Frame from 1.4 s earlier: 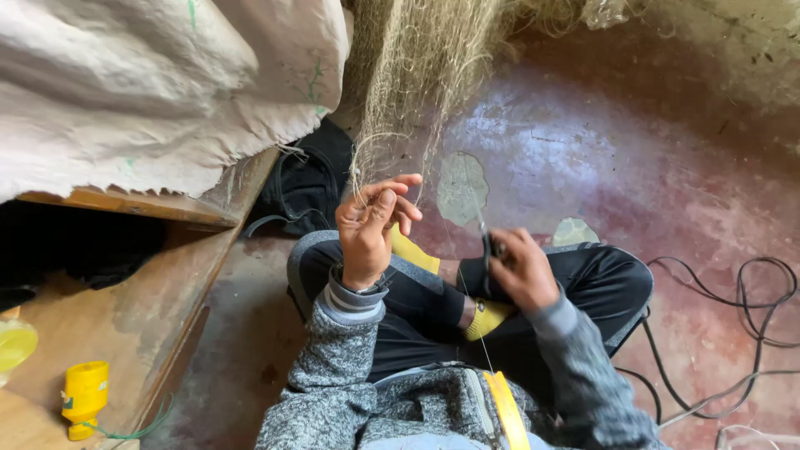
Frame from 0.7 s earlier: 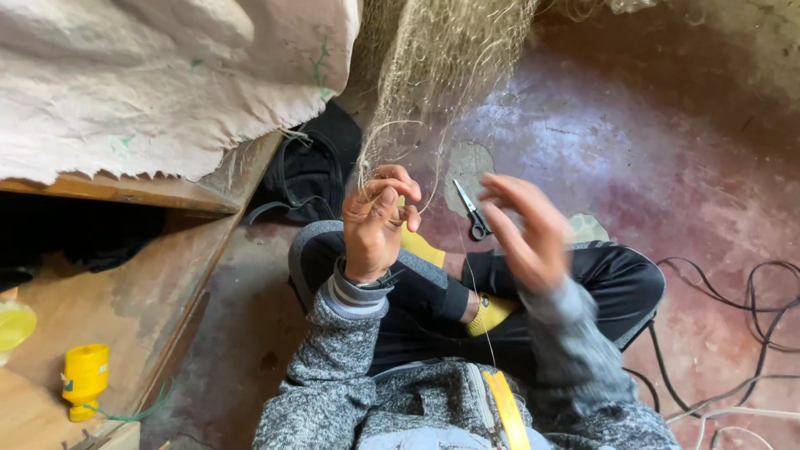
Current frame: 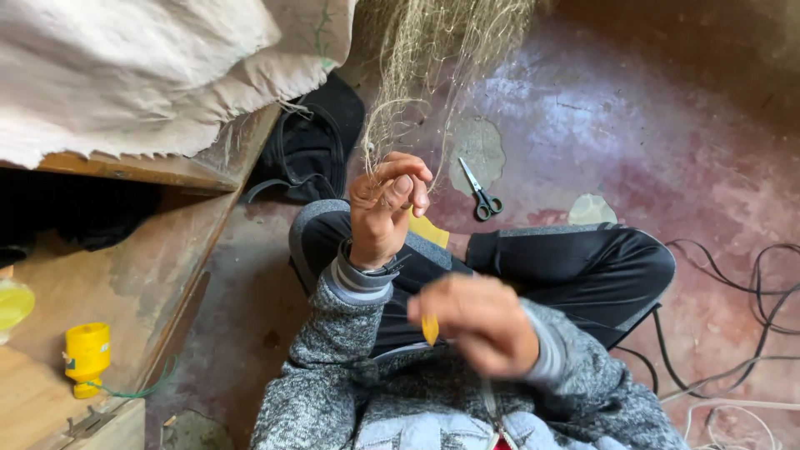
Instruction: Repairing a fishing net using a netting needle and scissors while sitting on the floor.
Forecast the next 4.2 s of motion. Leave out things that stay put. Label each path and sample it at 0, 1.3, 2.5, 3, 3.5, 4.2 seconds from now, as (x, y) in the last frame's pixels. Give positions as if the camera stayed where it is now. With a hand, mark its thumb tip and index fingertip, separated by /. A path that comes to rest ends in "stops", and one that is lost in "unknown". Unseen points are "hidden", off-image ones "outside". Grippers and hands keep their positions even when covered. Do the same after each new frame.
yellow netting needle: (431, 329) (554, 190) (443, 137) (427, 139) (412, 148) (434, 162)
pale mesh fishing net: (428, 60) (433, 58) (421, 62) (402, 71) (400, 74) (411, 67)
left hand: (406, 181)/(424, 171) (412, 186)/(404, 186) (381, 165)/(375, 164) (371, 168)/(365, 169) (371, 168)/(362, 167) (385, 163)/(374, 162)
right hand: (453, 320)/(414, 313) (558, 214)/(549, 205) (466, 143)/(440, 145) (437, 157)/(435, 156) (418, 166)/(436, 180) (418, 180)/(421, 153)

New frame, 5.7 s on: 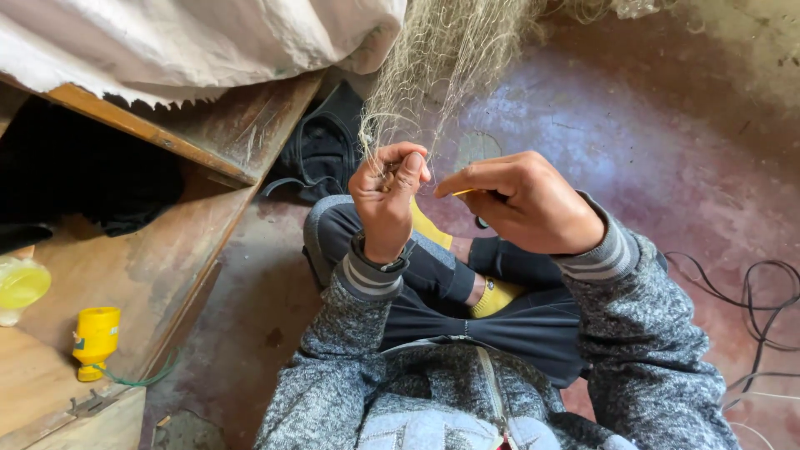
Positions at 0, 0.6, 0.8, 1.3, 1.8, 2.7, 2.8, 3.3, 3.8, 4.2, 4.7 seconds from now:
yellow netting needle: (465, 191) (515, 166) (519, 159) (535, 131) (493, 142) (517, 145) (519, 145) (522, 145) (520, 148) stops
pale mesh fishing net: (435, 63) (443, 62) (445, 61) (445, 60) (448, 62) (456, 69) stops
right hand: (468, 192)/(439, 198) (490, 174)/(474, 179) (491, 168)/(475, 174) (503, 143)/(485, 142) (461, 153)/(454, 154) (485, 153)/(476, 155) (485, 153)/(476, 155) (488, 152)/(479, 154) (486, 155)/(478, 157) (488, 155)/(480, 156) (493, 157)/(485, 157)

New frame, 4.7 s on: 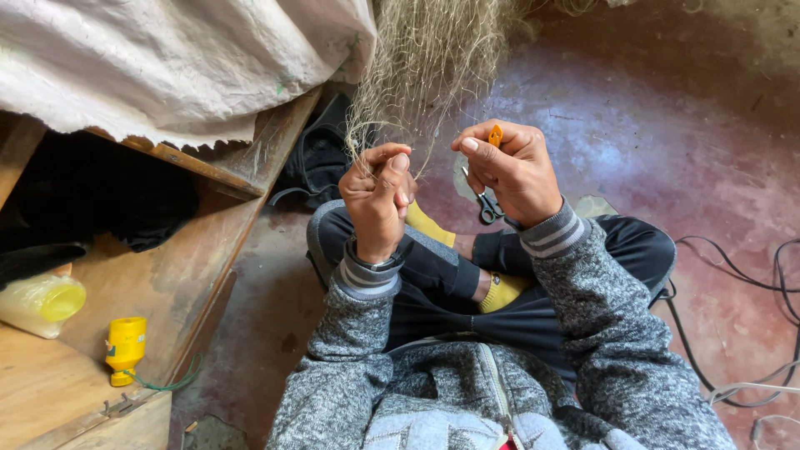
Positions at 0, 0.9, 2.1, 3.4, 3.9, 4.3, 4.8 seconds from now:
yellow netting needle: (495, 136) (518, 146) (464, 161) (519, 167) (545, 154) (550, 111) (527, 167)
pale mesh fishing net: (425, 65) (432, 64) (429, 73) (492, 76) (484, 77) (483, 68) (478, 77)
left hand: (403, 159)/(406, 151) (379, 154)/(388, 155) (388, 158)/(396, 159) (448, 155)/(458, 154) (458, 158)/(463, 150) (459, 155)/(457, 155) (447, 167)/(445, 162)
right hand: (464, 145)/(458, 146) (481, 152)/(482, 114) (436, 167)/(430, 164) (494, 168)/(488, 169) (525, 154)/(515, 157) (519, 118)/(498, 123) (535, 178)/(512, 170)

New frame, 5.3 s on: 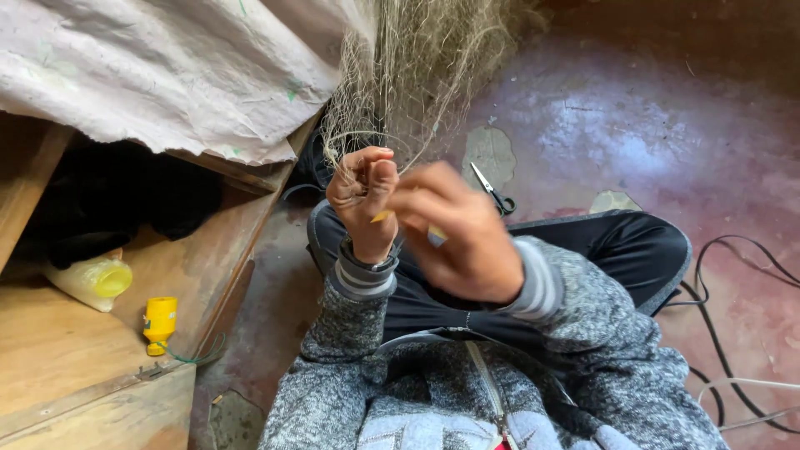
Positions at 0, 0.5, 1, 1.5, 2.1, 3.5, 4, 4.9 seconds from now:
yellow netting needle: (386, 215) (402, 123) (383, 137) (396, 131) (452, 143) (426, 216) (456, 151) (486, 166)
pale mesh fishing net: (422, 65) (397, 62) (395, 61) (413, 50) (413, 58) (415, 68) stops
left hand: (385, 165)/(387, 159) (360, 154)/(372, 153) (351, 154)/(368, 154) (367, 142)/(378, 149) (372, 149)/(392, 149) (396, 157)/(399, 150) (373, 159)/(388, 143) (351, 163)/(365, 165)
right hand: (404, 219)/(379, 207) (418, 117)/(400, 113) (396, 134)/(380, 129) (400, 127)/(380, 128) (466, 147)/(454, 143) (418, 214)/(404, 214) (419, 160)/(424, 111) (458, 158)/(453, 158)

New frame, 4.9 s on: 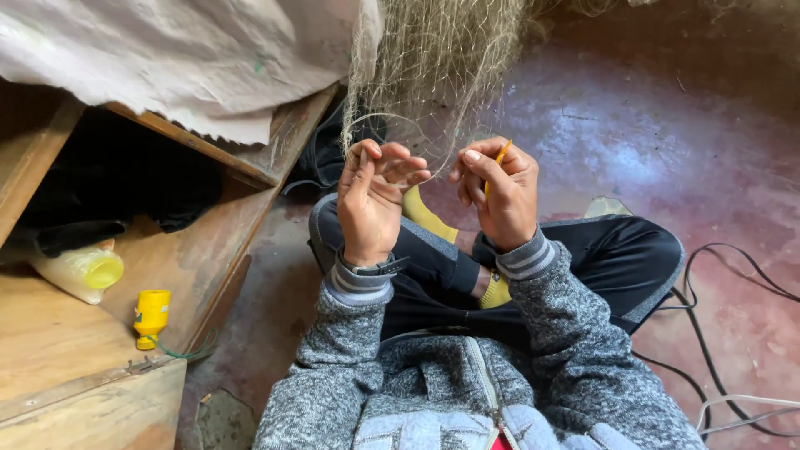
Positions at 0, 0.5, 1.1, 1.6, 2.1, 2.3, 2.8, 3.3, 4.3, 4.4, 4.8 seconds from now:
yellow netting needle: (496, 162) (499, 151) (457, 172) (448, 170) (447, 181) (407, 195) (422, 175) (422, 168) (413, 177) (413, 164) (416, 150)
pale mesh fishing net: (428, 65) (429, 67) (427, 76) (422, 77) (421, 78) (423, 76) (426, 73) (415, 74) stops
left hand: (364, 155)/(378, 157) (370, 168)/(381, 172) (366, 175)/(377, 179) (365, 177)/(376, 184) (370, 178)/(379, 182) (378, 179)/(382, 179) (405, 166)/(408, 160) (391, 162)/(396, 164) (391, 152)/(395, 151) stops
right hand: (470, 154)/(464, 154) (478, 147)/(463, 136) (456, 170)/(446, 168) (447, 166)/(440, 161) (439, 179)/(439, 174) (415, 192)/(407, 186) (429, 173)/(413, 162) (443, 159)/(416, 156) (429, 169)/(415, 170) (436, 147)/(423, 154) (431, 141)/(422, 143)

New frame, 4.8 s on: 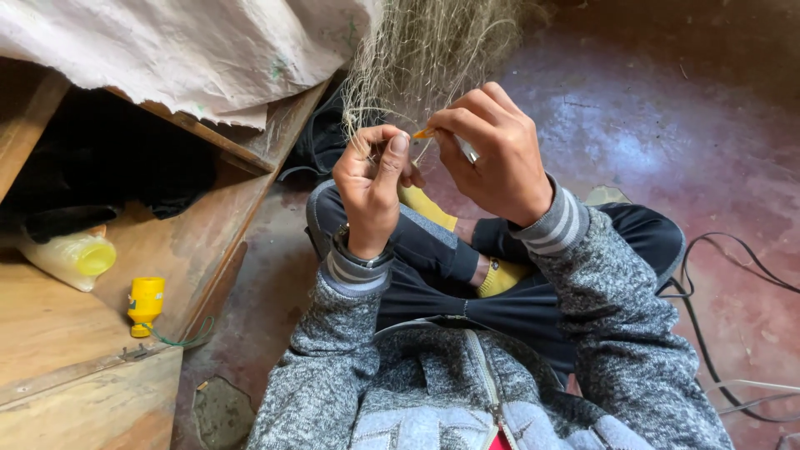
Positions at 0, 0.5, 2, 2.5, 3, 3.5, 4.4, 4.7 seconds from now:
yellow netting needle: (425, 134) (432, 134) (460, 133) (463, 130) (458, 134) (466, 139) (460, 141) (460, 144)
pale mesh fishing net: (422, 58) (430, 57) stops
left hand: (398, 139)/(403, 140) (405, 143)/(408, 147) (405, 145)/(413, 145) (410, 144)/(412, 145) (407, 143)/(410, 142) (407, 143)/(414, 142) (411, 147)/(417, 146) (409, 147)/(419, 147)
right hand: (440, 124)/(431, 126) (447, 127)/(443, 130) (442, 128)/(445, 126) (451, 125)/(453, 125) (440, 133)/(443, 131) (443, 134)/(446, 130) (441, 137)/(441, 135) (437, 144)/(440, 140)

